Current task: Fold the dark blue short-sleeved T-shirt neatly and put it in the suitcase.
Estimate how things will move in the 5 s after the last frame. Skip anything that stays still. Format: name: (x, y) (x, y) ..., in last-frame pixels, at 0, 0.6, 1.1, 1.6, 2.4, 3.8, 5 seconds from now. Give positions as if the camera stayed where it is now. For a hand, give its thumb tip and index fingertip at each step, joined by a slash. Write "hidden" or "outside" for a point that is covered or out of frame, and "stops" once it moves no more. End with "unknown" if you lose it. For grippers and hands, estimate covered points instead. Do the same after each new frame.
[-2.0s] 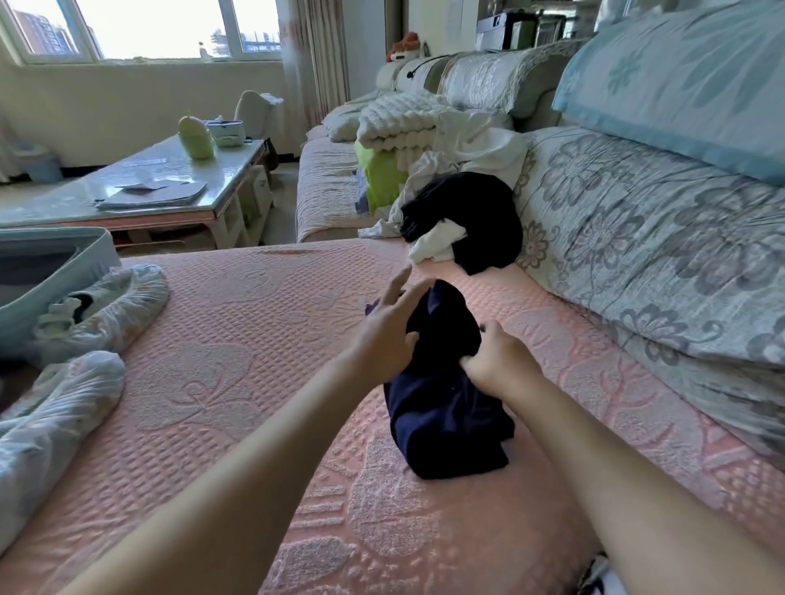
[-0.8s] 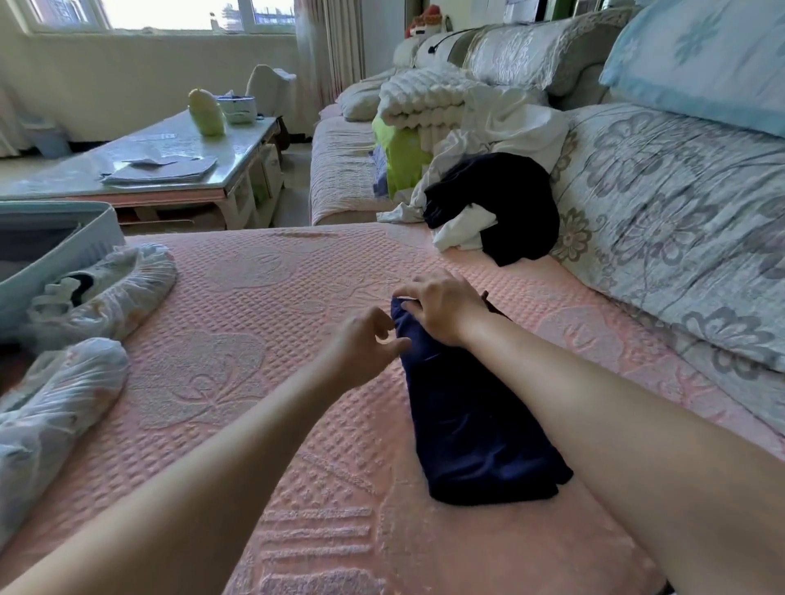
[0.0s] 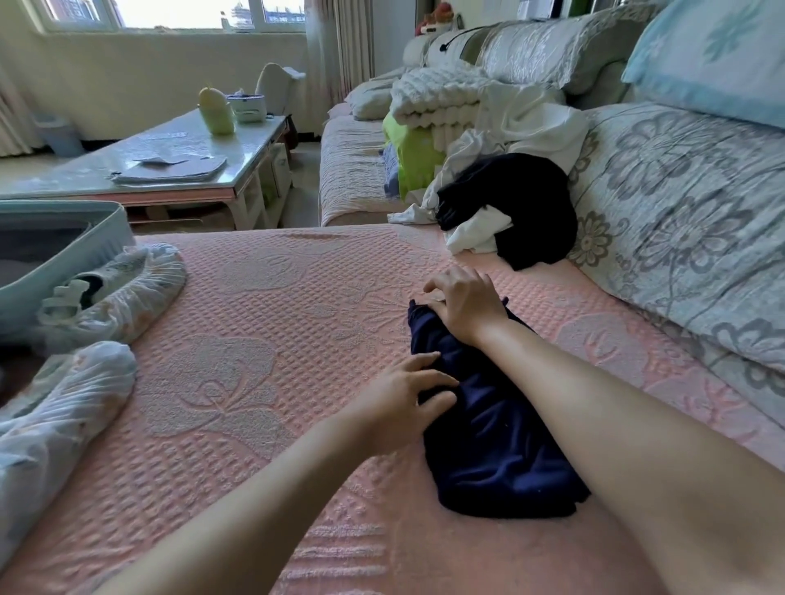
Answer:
dark blue T-shirt: (487, 420) (448, 420) (417, 441) (417, 443) (424, 436) (423, 452) (418, 449)
left hand: (455, 395)/(463, 378) (391, 395)/(398, 366) (355, 340)/(372, 322) (357, 336)/(362, 307) (494, 478)/(464, 406) (435, 396)/(430, 378) (373, 330)/(379, 326)
right hand: (430, 299)/(427, 289) (456, 388)/(455, 343) (454, 347)/(453, 319) (434, 342)/(436, 326) (464, 362)/(468, 329) (457, 363)/(449, 360) (426, 383)/(417, 346)

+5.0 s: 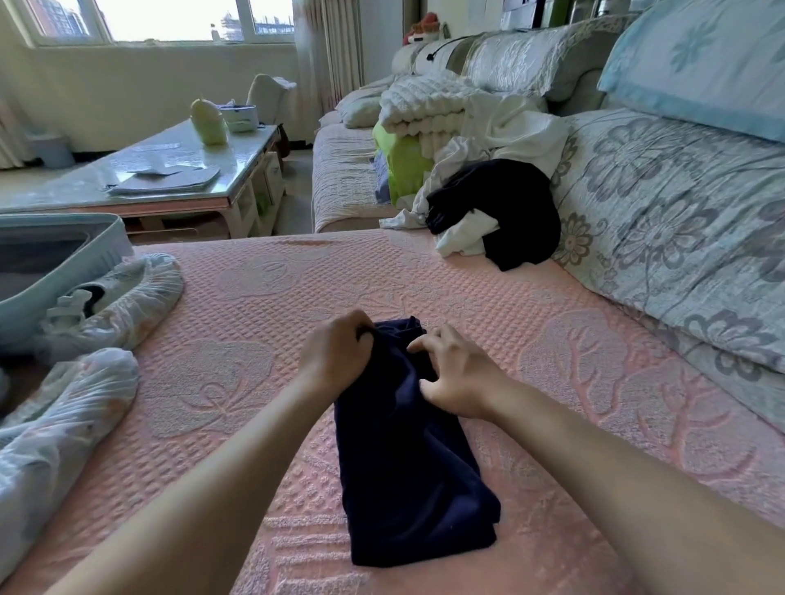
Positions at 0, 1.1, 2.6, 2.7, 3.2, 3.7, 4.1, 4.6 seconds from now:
dark blue T-shirt: (411, 442) (407, 441) (409, 443) (408, 441) (401, 441) (392, 432) (386, 410) (391, 373)
left hand: (366, 330)/(372, 326) (355, 378)/(355, 385) (402, 403)/(394, 405) (394, 404)/(386, 399) (382, 418)/(389, 380) (388, 583)/(404, 440) (351, 413)/(359, 427) (409, 419)/(396, 366)
right hand: (417, 379)/(408, 345) (413, 377)/(413, 332) (411, 417)/(400, 376) (412, 416)/(400, 376) (418, 436)/(391, 395) (462, 548)/(399, 447) (426, 472)/(399, 423) (421, 371)/(434, 328)

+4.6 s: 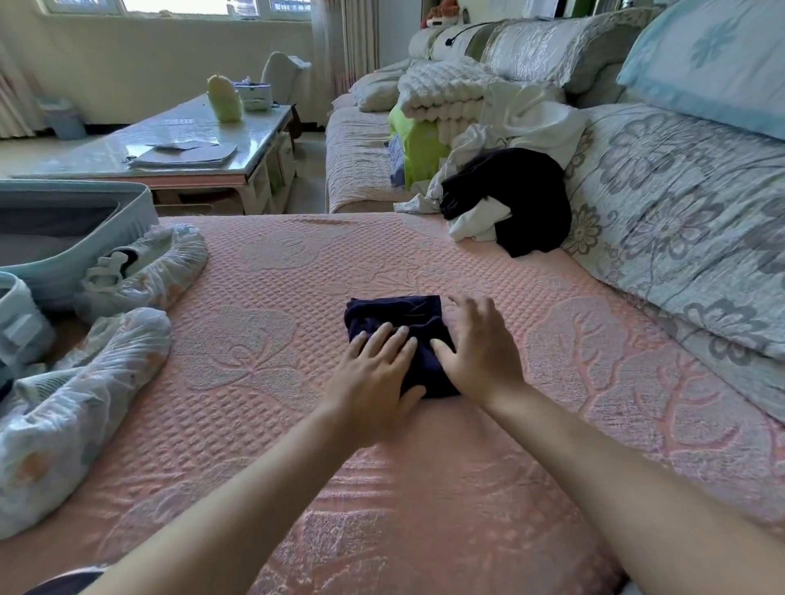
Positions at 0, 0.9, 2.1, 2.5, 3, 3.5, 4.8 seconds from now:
dark blue T-shirt: (408, 341) (404, 348) (386, 353) (386, 385) (372, 393) (353, 369) (312, 413)
left hand: (425, 382)/(413, 336) (385, 383)/(394, 346) (390, 365)/(353, 310) (350, 354)/(349, 334) (367, 363)/(349, 345) (324, 364)/(340, 303) (303, 428)/(316, 385)
right hand: (435, 341)/(450, 303) (432, 375)/(416, 345) (410, 358)/(397, 320) (392, 355)/(412, 346) (383, 378)/(368, 333) (364, 374)/(360, 353) (349, 410)/(324, 371)

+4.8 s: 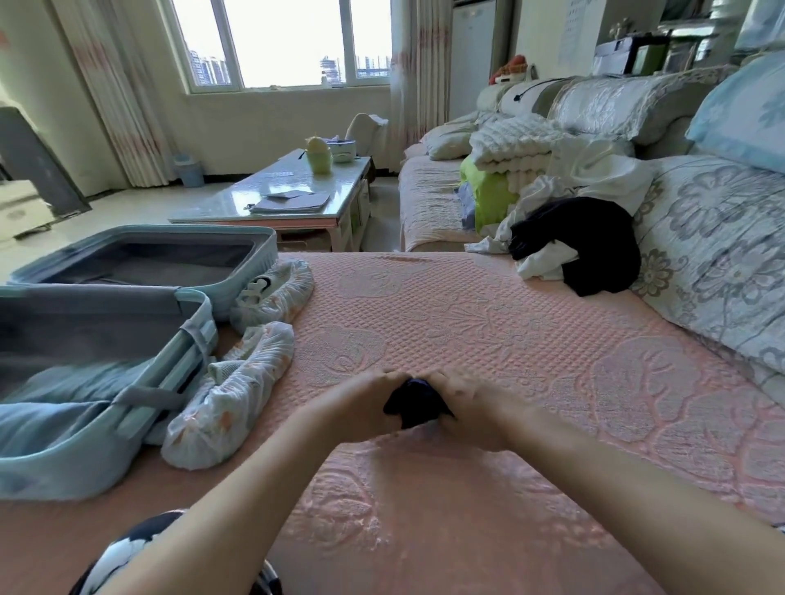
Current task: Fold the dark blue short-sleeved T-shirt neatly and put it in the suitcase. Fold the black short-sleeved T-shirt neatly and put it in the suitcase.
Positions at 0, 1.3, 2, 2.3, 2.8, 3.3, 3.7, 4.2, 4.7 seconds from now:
dark blue T-shirt: (417, 401) outside outside outside outside hidden hidden hidden hidden
black T-shirt: (589, 237) (589, 237) (589, 237) (589, 237) (589, 237) (589, 237) (589, 237) (590, 234) (557, 257)
left hand: (401, 418)/(410, 387) outside outside outside (62, 307)/(74, 307) (417, 257)/(418, 259) (532, 266)/(531, 265) (560, 283)/(565, 260) (532, 295)/(541, 293)
right hand: (436, 409)/(416, 378) outside outside outside (84, 312)/(82, 309) (437, 271)/(434, 269) (568, 280)/(563, 265) (579, 277)/(574, 271) (546, 318)/(547, 291)

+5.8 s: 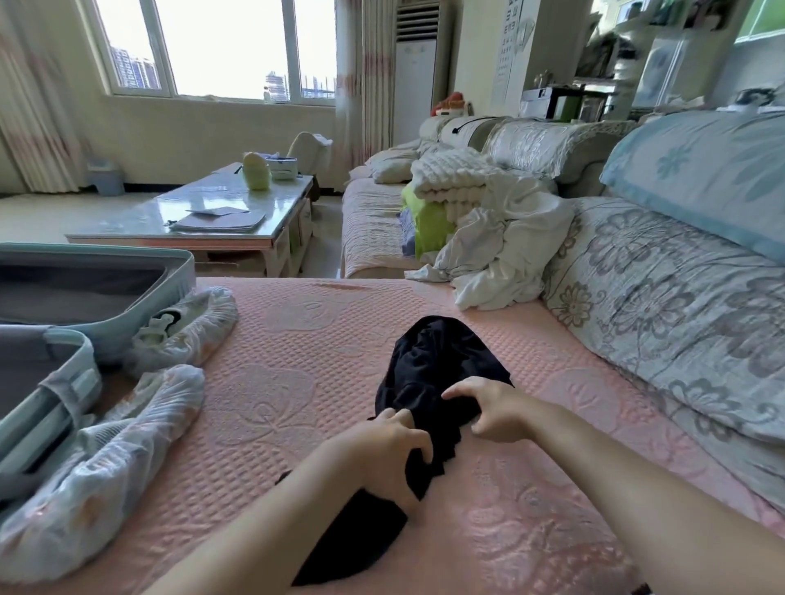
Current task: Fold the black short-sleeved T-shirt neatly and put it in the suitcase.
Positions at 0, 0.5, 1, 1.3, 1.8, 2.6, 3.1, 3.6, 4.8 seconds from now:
black T-shirt: (417, 411) (386, 434) (378, 434) (367, 408) (358, 423) (355, 404) (342, 403) (284, 366) (280, 399)
left hand: (419, 514)/(428, 457) (347, 456)/(362, 445) (338, 380)/(341, 378) (293, 294)/(295, 277) (381, 455)/(378, 427) (336, 441)/(353, 404) (325, 361)/(327, 356) (311, 412)/(316, 373) (223, 299)/(225, 290)
right hand: (481, 427)/(441, 396) (415, 434)/(414, 429) (415, 393)/(400, 380) (378, 356)/(371, 310) (400, 425)/(387, 419) (442, 382)/(438, 378) (392, 305)/(388, 322) (345, 362)/(328, 350) (329, 317)/(330, 283)

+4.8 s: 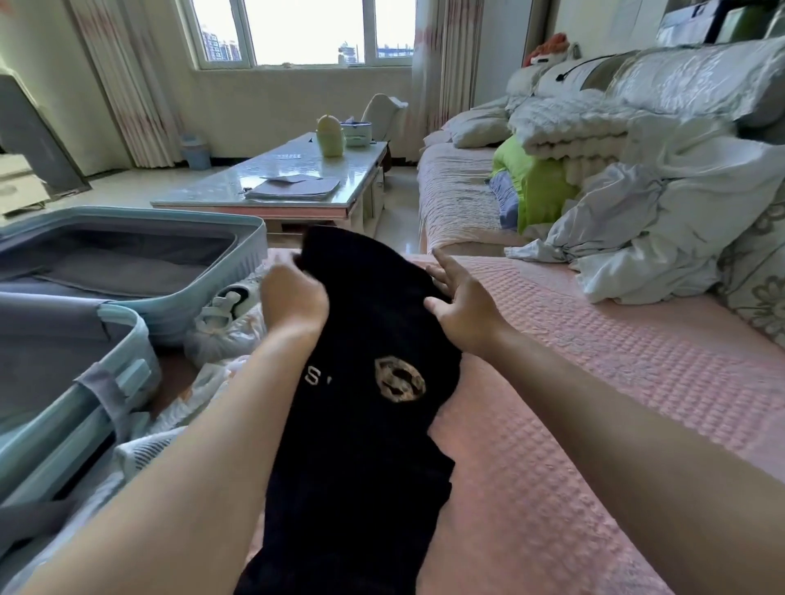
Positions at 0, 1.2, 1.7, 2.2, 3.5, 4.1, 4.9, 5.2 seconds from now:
black T-shirt: (362, 411) (422, 480) (451, 459) (400, 478) (500, 429) (481, 463) (441, 454) (465, 441)
left hand: (295, 277)/(298, 264) (467, 452)/(460, 455) (524, 406)/(545, 354) (399, 345)/(425, 343) (552, 385)/(569, 329) (473, 446)/(490, 424) (351, 515)/(416, 493) (347, 487)/(398, 437)
right hand: (427, 306)/(429, 260) (573, 423)/(526, 396) (530, 382)/(519, 370) (516, 409)/(516, 398) (671, 349)/(674, 303) (546, 464)/(515, 415) (510, 489)/(490, 495) (600, 435)/(555, 403)

